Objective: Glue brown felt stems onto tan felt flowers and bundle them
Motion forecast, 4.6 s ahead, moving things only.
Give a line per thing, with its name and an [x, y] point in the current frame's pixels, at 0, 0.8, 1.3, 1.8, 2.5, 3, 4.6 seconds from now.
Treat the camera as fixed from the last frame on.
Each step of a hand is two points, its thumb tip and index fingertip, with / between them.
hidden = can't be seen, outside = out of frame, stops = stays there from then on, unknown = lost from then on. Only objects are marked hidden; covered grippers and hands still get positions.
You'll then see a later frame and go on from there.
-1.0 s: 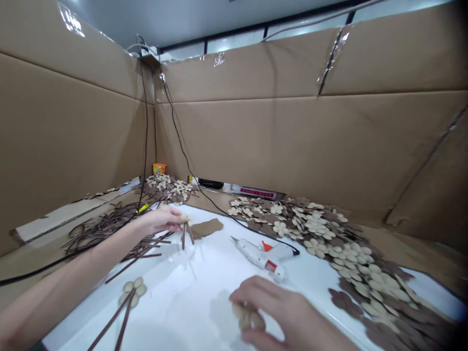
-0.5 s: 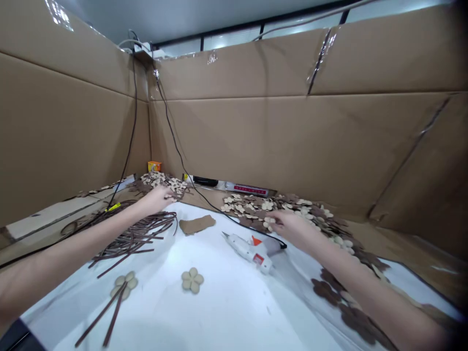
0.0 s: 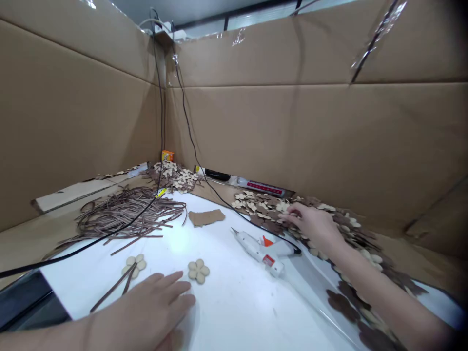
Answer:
white hot glue gun: [263, 253] [263, 253] [283, 281] [282, 324] hidden hidden [245, 266]
tan felt flower: [284, 209] [216, 294] stops
left hand: [176, 321]/[199, 307] [209, 332]/[215, 288] [194, 319]/[216, 296] [197, 336]/[224, 308] [197, 331]/[224, 304] [199, 330]/[224, 307] [191, 306]/[208, 272]
right hand: [282, 213]/[288, 216] [293, 255]/[264, 235] [277, 279]/[271, 269] [283, 320]/[276, 311] unknown

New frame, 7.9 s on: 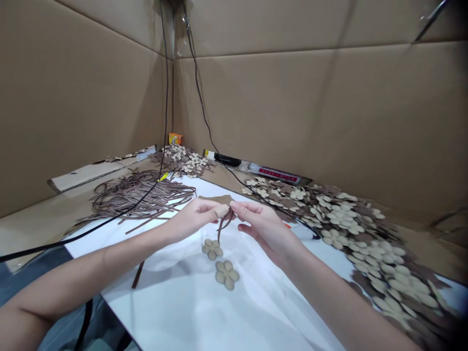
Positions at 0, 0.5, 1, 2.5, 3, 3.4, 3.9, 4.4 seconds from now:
pair of brown felt stems: [224, 221] [223, 219] [224, 213] [225, 209] [224, 212] [221, 219] [213, 259] [211, 261]
left hand: [231, 209]/[232, 221] [224, 204]/[232, 219] [232, 218]/[230, 227] [227, 208]/[224, 214] [228, 210]/[222, 216] [223, 221]/[217, 227] [219, 269]/[218, 269] [227, 274]/[217, 272]
right hand: [231, 203]/[225, 208] [230, 204]/[229, 211] [230, 206]/[228, 213] [227, 206]/[224, 213] [227, 209]/[225, 212] [231, 218]/[226, 222] [236, 284]/[236, 274] [243, 274]/[234, 273]

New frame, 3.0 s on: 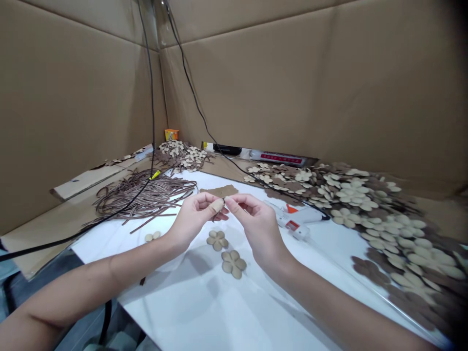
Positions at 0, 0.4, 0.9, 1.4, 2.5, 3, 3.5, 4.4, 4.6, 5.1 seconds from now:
pair of brown felt stems: [223, 203] [221, 210] [218, 251] [216, 253] [220, 258] [218, 258] [218, 259] [221, 263] stops
left hand: [226, 200]/[222, 207] [223, 212]/[219, 218] [224, 260]/[223, 260] [232, 264]/[223, 263] [242, 269]/[232, 272] [232, 265]/[227, 270] [230, 266]/[227, 270] [232, 263]/[227, 267] [232, 265]/[227, 269] [231, 267]/[225, 267]
right hand: [226, 199]/[225, 203] [231, 207]/[227, 213] [243, 273]/[243, 264] [250, 263]/[240, 262] [240, 263]/[237, 270] [240, 264]/[237, 274] [236, 265]/[237, 278] [240, 277]/[238, 266] [240, 278]/[239, 269] [244, 277]/[237, 273]

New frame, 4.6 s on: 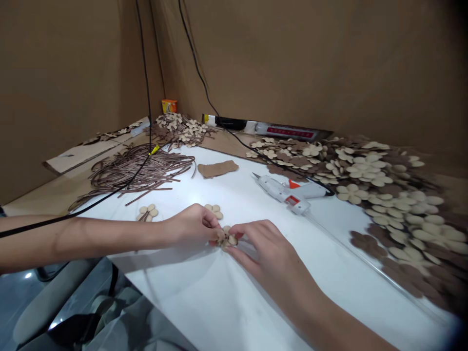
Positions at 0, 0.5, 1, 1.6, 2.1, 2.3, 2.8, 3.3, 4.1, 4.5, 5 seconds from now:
pair of brown felt stems: [214, 233] [215, 233] [217, 234] [214, 233] hidden hidden hidden hidden [203, 237] stops
left hand: [225, 235]/[220, 238] [224, 237]/[218, 237] [221, 237]/[218, 239] [215, 231]/[207, 231] [212, 246]/[223, 238] [210, 254]/[230, 244] [205, 258]/[229, 244] [205, 265]/[229, 239] [195, 224]/[209, 201] [208, 230]/[217, 212] [206, 225]/[216, 219]
right hand: [232, 246]/[232, 239] [236, 246]/[229, 242] [237, 247]/[229, 245] [239, 243]/[231, 248] [238, 245]/[231, 246] [241, 245]/[231, 245] [239, 245]/[230, 245] [268, 242]/[249, 238] [242, 251]/[227, 245] [242, 252]/[228, 247] [243, 250]/[230, 248]

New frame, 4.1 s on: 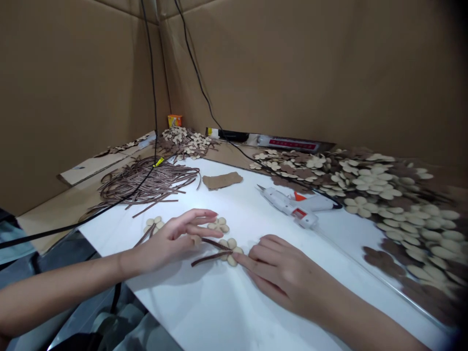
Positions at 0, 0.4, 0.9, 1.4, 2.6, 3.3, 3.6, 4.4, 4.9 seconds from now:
tan felt flower: [231, 252] [231, 252] [231, 252] [231, 252] [231, 252] [231, 252] [231, 252] [199, 236] [200, 237]
pair of brown felt stems: [211, 251] [213, 251] [213, 253] [220, 256] [210, 239] [208, 240] [195, 249] [160, 233] [162, 236]
pair of brown felt stems: hidden hidden hidden hidden hidden hidden hidden [196, 171] [186, 179]
left hand: [202, 237]/[216, 214] [215, 244]/[224, 225] [213, 239]/[223, 233] [221, 268]/[245, 258] [219, 298]/[239, 282] [217, 308]/[230, 284] [205, 309]/[218, 297] [182, 269]/[188, 257] [182, 268]/[189, 264]
right hand: [250, 266]/[234, 260] [250, 268]/[235, 262] [251, 266]/[237, 263] [252, 265]/[238, 263] [254, 269]/[234, 261] [272, 249]/[248, 240] [334, 183]/[319, 184] [193, 168]/[194, 165] [194, 167]/[198, 167]

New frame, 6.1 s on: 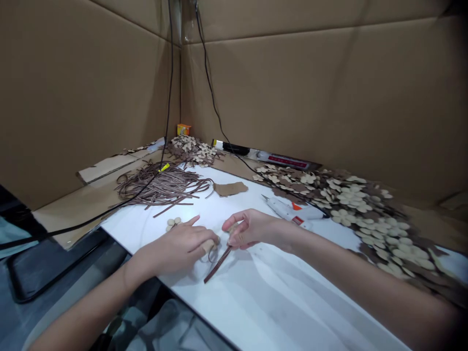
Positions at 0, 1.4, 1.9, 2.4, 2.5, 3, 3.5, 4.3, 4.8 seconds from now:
tan felt flower: [210, 253] [209, 242] stops
pair of brown felt stems: [219, 262] [202, 247] [201, 246] [203, 245] [202, 247] [202, 250] [201, 250] [202, 238] [204, 239]
left hand: [211, 242]/[219, 249] [211, 236]/[208, 245] [213, 232]/[207, 244] [211, 228]/[202, 246] [211, 228]/[204, 245] [214, 230]/[206, 246] [214, 234]/[209, 240] [211, 233]/[209, 241] [209, 237]/[209, 243]
right hand: [226, 246]/[224, 232] [213, 232]/[212, 221] [215, 226]/[218, 229] [214, 228]/[217, 234] [214, 228]/[217, 235] [214, 230]/[217, 237] [215, 229]/[218, 237] [238, 213]/[235, 218] [234, 232]/[232, 225]

